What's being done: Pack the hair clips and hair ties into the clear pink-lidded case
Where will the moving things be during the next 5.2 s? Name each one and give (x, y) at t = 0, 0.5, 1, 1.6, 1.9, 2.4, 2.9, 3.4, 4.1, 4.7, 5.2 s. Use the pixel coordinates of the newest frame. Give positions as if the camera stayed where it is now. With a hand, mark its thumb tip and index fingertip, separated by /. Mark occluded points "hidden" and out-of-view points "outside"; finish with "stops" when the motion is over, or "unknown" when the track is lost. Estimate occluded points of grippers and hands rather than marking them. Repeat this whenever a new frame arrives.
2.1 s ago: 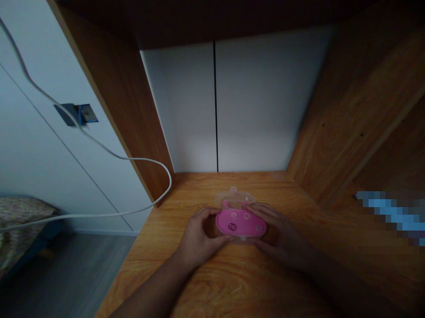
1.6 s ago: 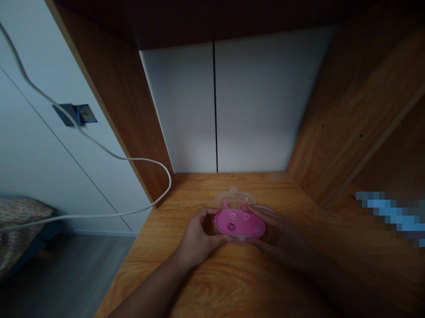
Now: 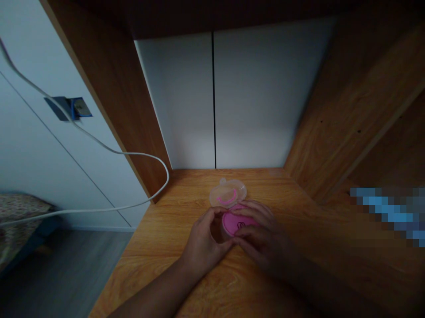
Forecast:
pink oval tray: (239, 223) (236, 224) (242, 218) (240, 228) (238, 228) (206, 199) (183, 198) (178, 201) (176, 200) (179, 200) (183, 192)
small hair ties: (241, 225) (238, 227) (242, 224) (240, 234) (238, 234) (198, 204) (174, 195) (172, 197) (176, 202) (182, 214) (185, 214)
left hand: (238, 238)/(229, 214) (241, 240)/(226, 206) (230, 232)/(224, 202) (246, 256)/(236, 210) (241, 247)/(234, 211) (199, 212)/(196, 189) (170, 192)/(181, 182) (165, 191)/(179, 186) (166, 190)/(169, 184) (179, 189)/(173, 183) (187, 191)/(176, 182)
right hand: (238, 237)/(236, 236) (234, 237)/(235, 238) (237, 235)/(239, 235) (236, 246)/(235, 246) (237, 249)/(229, 243) (258, 223)/(250, 203) (255, 206)/(256, 190) (254, 206)/(256, 191) (240, 223)/(241, 198) stops

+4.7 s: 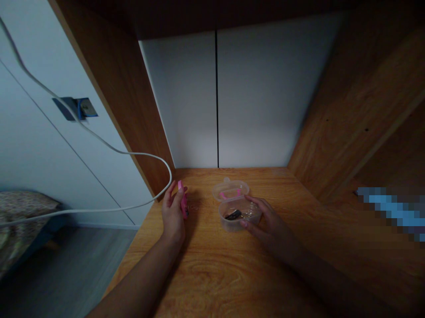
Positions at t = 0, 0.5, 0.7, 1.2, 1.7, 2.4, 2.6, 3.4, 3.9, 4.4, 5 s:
pink oval tray: (183, 199) (187, 190) (178, 191) (177, 195) stops
clear plastic case with pink handle: (236, 208) (237, 207) (237, 207) (245, 201) (240, 210) (236, 215) (235, 213) (226, 226) (237, 203) (235, 205) (234, 207)
metal snap hair clip: hidden hidden hidden hidden hidden (227, 228) (222, 263) stops
black hair clip: (233, 216) (233, 215) (233, 215) (236, 213) (232, 218) hidden hidden hidden (212, 243) stops
left hand: (182, 188)/(177, 181) (191, 190)/(179, 181) (182, 186)/(170, 180) (181, 198)/(172, 187) (223, 222)/(227, 206) (217, 220)/(227, 208) (215, 220)/(224, 206) (207, 226)/(209, 212) (228, 226)/(224, 200) (223, 219)/(219, 201) (220, 216)/(217, 198)
right hand: (243, 219)/(245, 197) (243, 220)/(245, 197) (244, 219)/(247, 194) (244, 223)/(250, 189) (240, 234)/(243, 203) (251, 227)/(240, 221) (249, 230)/(237, 222) (243, 245)/(234, 229) (253, 212)/(254, 192) (245, 220)/(243, 202) (246, 219)/(244, 202)

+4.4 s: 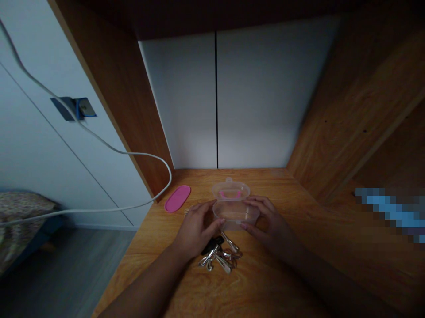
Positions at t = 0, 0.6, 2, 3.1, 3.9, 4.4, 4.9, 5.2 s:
ornate gold hair clip: (233, 255) (233, 255) (233, 255) (231, 249) (229, 229) (204, 199) (207, 202) (214, 210)
ornate gold hair clip: (208, 261) (208, 261) (208, 261) (208, 261) (208, 261) (208, 261) (221, 263) (239, 214)
left hand: (222, 219)/(219, 202) (220, 217)/(216, 199) (207, 209)/(208, 207) (217, 227)/(222, 229) (227, 233)/(223, 241) (203, 204)/(206, 206) (208, 207)/(210, 211) (217, 216)/(218, 218)
right hand: (244, 221)/(243, 202) (245, 219)/(244, 203) (238, 258)/(230, 248) (240, 253)/(239, 253) (247, 237)/(239, 233) (226, 316)/(202, 272) (231, 271)/(219, 268) (249, 222)/(240, 212)

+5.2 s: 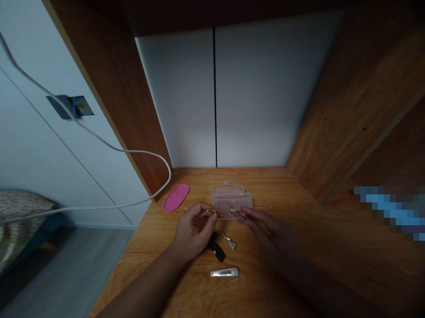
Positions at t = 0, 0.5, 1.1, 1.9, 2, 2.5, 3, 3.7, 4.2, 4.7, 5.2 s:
ornate gold hair clip: (212, 209) (221, 213) (228, 222) (209, 201) (206, 200) (218, 209) (225, 209) stops
ornate gold hair clip: (236, 213) (247, 211) (234, 224) (211, 202) (208, 201) (220, 210) (227, 210) stops
metal snap hair clip: (228, 240) (228, 240) (228, 240) (228, 240) (228, 240) (228, 240) (228, 240) (226, 236) (228, 232) (211, 206) (224, 216)
metal snap hair clip: (224, 272) (224, 272) (224, 272) (224, 272) (224, 272) (224, 272) (224, 272) (224, 272) (224, 272) (225, 272) (234, 237)
left hand: (216, 215)/(216, 216) (225, 220)/(222, 223) (233, 230)/(225, 224) (213, 207)/(208, 205) (210, 204)/(205, 201) (218, 213)/(214, 196) (219, 215)/(222, 209) (212, 211)/(218, 207) (232, 238)/(235, 230) (205, 210)/(209, 221) (220, 221)/(225, 219)
right hand: (247, 221)/(238, 210) (246, 214)/(244, 219) (237, 227)/(239, 228) (246, 211)/(245, 192) (246, 213)/(243, 200) (242, 222)/(240, 220) (245, 216)/(246, 212) (231, 249)/(228, 249) (239, 239)/(233, 234) (230, 284)/(231, 269) (241, 236)/(231, 228)

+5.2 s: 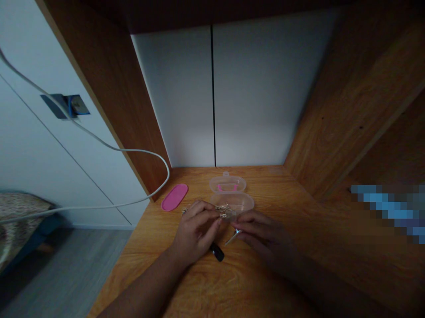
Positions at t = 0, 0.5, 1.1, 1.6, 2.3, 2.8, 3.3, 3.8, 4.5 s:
metal snap hair clip: (222, 215) (226, 221) (223, 218) (225, 221) (233, 225) (235, 229) (250, 200) (236, 210) (236, 210)
metal snap hair clip: (233, 236) (244, 231) (243, 226) (245, 221) (240, 223) (238, 230) (252, 200) (237, 209) (237, 209)
black hair clip: (209, 240) (209, 240) (209, 240) (209, 240) (209, 240) (209, 240) (209, 240) (209, 240) (213, 254)
left hand: (219, 219)/(224, 218) (233, 236)/(232, 224) (234, 232)/(231, 226) (232, 226)/(234, 222) (231, 231)/(235, 229) (231, 235)/(238, 231) (210, 209)/(217, 207) (207, 205)/(213, 206) (210, 233)/(201, 242)
right hand: (239, 235)/(229, 227) (242, 223)/(234, 214) (245, 218)/(238, 213) (245, 217)/(240, 207) (239, 230)/(238, 220) (238, 236)/(233, 224) (256, 202)/(255, 197) (249, 209)/(245, 206) (231, 253)/(217, 255)

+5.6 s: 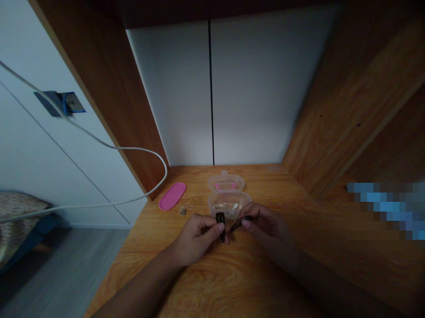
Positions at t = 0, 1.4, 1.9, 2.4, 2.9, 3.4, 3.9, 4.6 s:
black hair clip: (240, 223) (252, 210) (257, 216) (239, 220) (236, 219) (234, 224) (236, 205) (229, 207)
black hair clip: (221, 224) (226, 226) (217, 214) (223, 220) (229, 221) (232, 226) (234, 204) (228, 208)
left hand: (226, 224)/(230, 242) (224, 234)/(228, 226) (222, 221)/(222, 215) (229, 232)/(221, 224) (231, 233)/(229, 228) (231, 237)/(230, 233) (199, 203)/(208, 210) (219, 225)/(217, 240)
right hand: (242, 222)/(244, 225) (254, 210)/(241, 212) (254, 219)/(245, 219) (235, 228)/(238, 222) (236, 226)/(235, 213) (233, 229)/(232, 218) (249, 211)/(247, 210) (249, 204)/(242, 197)

